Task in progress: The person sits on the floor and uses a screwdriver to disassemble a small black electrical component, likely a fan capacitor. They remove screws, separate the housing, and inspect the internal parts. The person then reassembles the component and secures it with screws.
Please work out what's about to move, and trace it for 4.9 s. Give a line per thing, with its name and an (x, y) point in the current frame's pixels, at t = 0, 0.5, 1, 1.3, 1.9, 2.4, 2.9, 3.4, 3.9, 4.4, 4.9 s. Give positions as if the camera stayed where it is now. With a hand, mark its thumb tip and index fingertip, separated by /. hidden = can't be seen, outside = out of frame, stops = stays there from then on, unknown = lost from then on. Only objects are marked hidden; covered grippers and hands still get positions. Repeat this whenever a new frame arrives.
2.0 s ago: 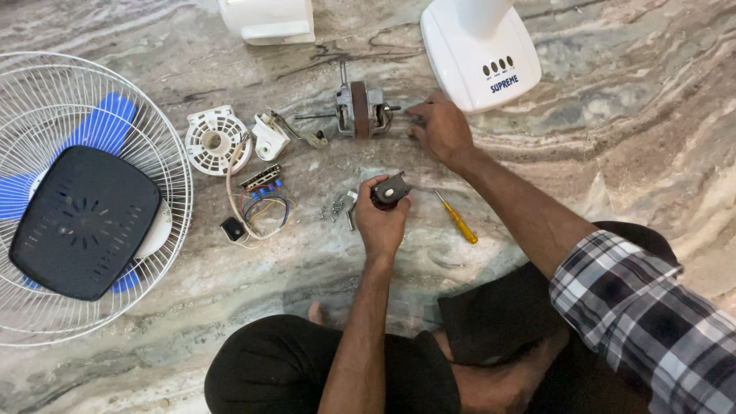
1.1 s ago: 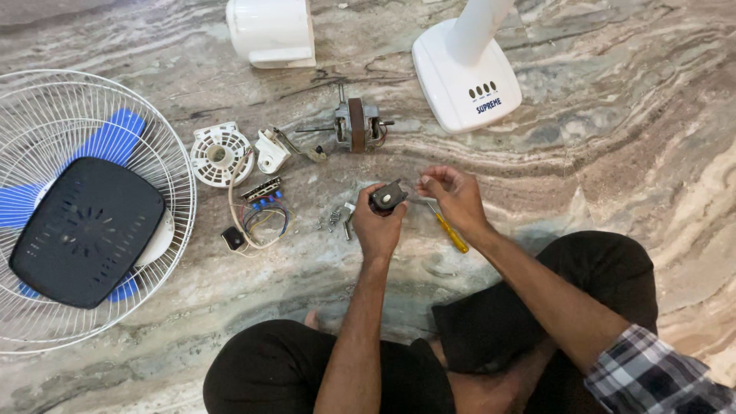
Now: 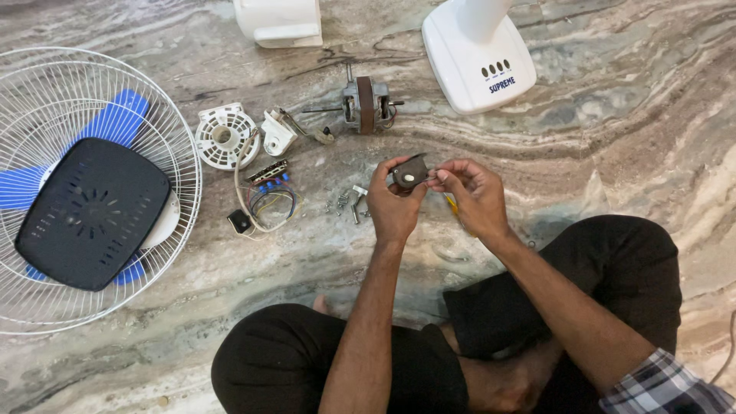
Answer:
small black fan component: (408, 174) (407, 174) (408, 174) (407, 175) (411, 173) (411, 177) (403, 176) (391, 171) (392, 172) (396, 173) (398, 173)
yellow-handled screwdriver: (452, 204) (452, 204) (452, 204) (452, 204) (452, 204) (452, 204) (451, 202) (450, 194) (447, 196) (447, 196) (440, 194)
left hand: (425, 183)/(407, 160) (428, 181)/(408, 160) (430, 180)/(408, 162) (428, 180)/(407, 161) (427, 181)/(407, 159) (426, 186)/(408, 164) (423, 183)/(400, 163) (409, 173)/(387, 160) (411, 177)/(389, 161) (413, 178)/(394, 162) (412, 182)/(399, 162)
right hand: (441, 175)/(438, 171) (435, 178)/(436, 175) (431, 179)/(432, 173) (430, 180)/(431, 173) (430, 181)/(430, 173) (433, 182)/(433, 178) (447, 204)/(454, 201) (437, 193)/(443, 179) (434, 194)/(441, 181) (439, 194)/(442, 182) (435, 195)/(446, 186)

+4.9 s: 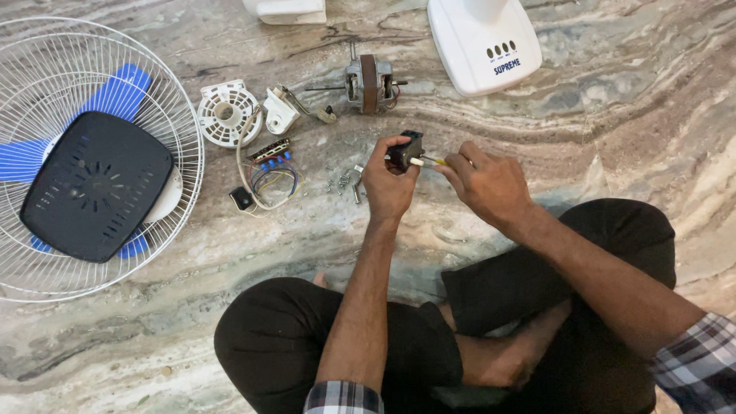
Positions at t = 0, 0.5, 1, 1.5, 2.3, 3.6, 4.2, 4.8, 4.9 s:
small black fan component: (404, 152) (401, 153) (406, 153) (407, 154) (409, 154) (412, 176) stops
yellow-handled screwdriver: (444, 162) (449, 159) (454, 165) (456, 165) (454, 162) (455, 186) (446, 183) (446, 181) (452, 183)
left hand: (418, 161)/(405, 140) (418, 162)/(400, 142) (426, 162)/(407, 142) (425, 163)/(407, 144) (427, 164)/(409, 143) (427, 187)/(416, 164) stops
right hand: (440, 173)/(452, 165) (446, 169)/(457, 160) (451, 175)/(462, 164) (452, 175)/(466, 159) (452, 174)/(463, 157) (451, 192)/(464, 185) (455, 192)/(465, 187) (445, 182)/(462, 183) (449, 196)/(457, 172)

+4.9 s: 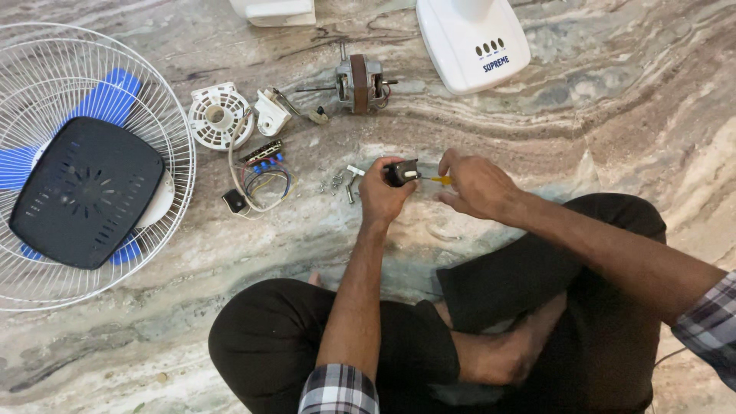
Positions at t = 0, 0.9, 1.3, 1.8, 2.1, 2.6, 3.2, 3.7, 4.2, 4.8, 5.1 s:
right hand: (440, 194)/(446, 171) (443, 183)/(450, 171) (440, 187)/(457, 169) (438, 182)/(455, 167) (441, 178)/(451, 169) (437, 182)/(457, 169) (439, 191)/(452, 167) (428, 180)/(448, 169) (434, 183)/(443, 170) (442, 185)/(445, 165) (436, 180)/(443, 166)

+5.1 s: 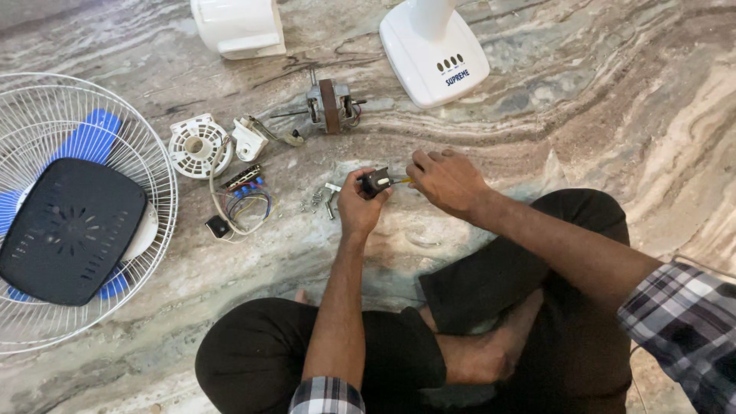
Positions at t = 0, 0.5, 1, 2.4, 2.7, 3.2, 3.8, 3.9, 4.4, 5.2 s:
small black fan component: (374, 183) (368, 188) (368, 187) (365, 184) (369, 186) (367, 185) (365, 174) (362, 173) (365, 169) (396, 186)
yellow-handled screwdriver: (406, 179) (400, 183) (403, 187) hidden hidden hidden (392, 173) (390, 175) (395, 170) (421, 198)
left hand: (390, 189)/(373, 171) (385, 195)/(368, 176) (382, 194)/(365, 176) (381, 192)/(362, 174) (383, 195)/(366, 176) (383, 192)/(364, 176) (374, 184)/(354, 166) (375, 181)/(357, 164) (375, 181)/(358, 158) (413, 192)/(378, 179)
right hand: (411, 189)/(417, 175) (415, 183)/(412, 176) (417, 187)/(416, 177) (405, 182)/(405, 174) (401, 183)/(409, 184) (404, 184)/(402, 175) (401, 173)/(402, 160) (401, 169)/(402, 158) (394, 167)/(413, 173) (425, 211)/(424, 196)

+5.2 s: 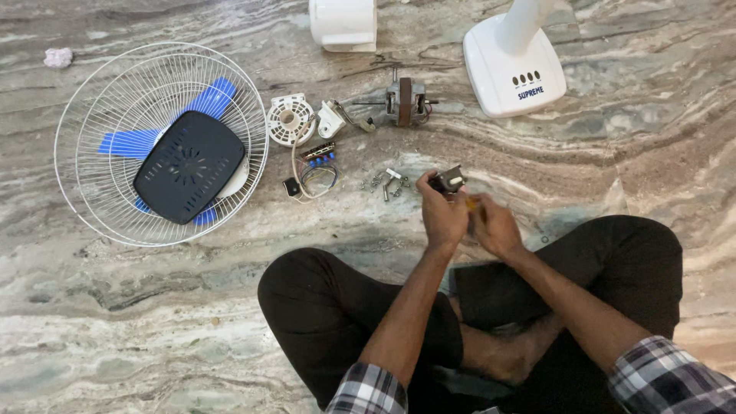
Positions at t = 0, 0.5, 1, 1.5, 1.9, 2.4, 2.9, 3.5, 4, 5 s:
small black fan component: (447, 182) (493, 186) (458, 188) (413, 176) (419, 180) (429, 176) (427, 178) (428, 178) stops
yellow-handled screwdriver: (473, 204) (378, 261) (388, 228) (470, 197) (477, 182) (470, 175) (460, 171) (458, 172) (456, 171) (456, 165)
left hand: (463, 190)/(432, 173) (514, 199)/(477, 174) (480, 198)/(446, 177) (431, 185)/(400, 160) (429, 190)/(404, 158) (429, 187)/(422, 158) (442, 193)/(424, 160) (441, 194)/(423, 159) (440, 195)/(423, 160) (438, 194)/(430, 158)
right hand: (475, 216)/(477, 203) (384, 259)/(383, 252) (390, 235)/(395, 223) (474, 203)/(478, 196) (478, 188)/(483, 178) (469, 180)/(476, 170) (461, 177)/(469, 166) (454, 177)/(463, 166) (452, 178)/(463, 168) (456, 171)/(472, 173)

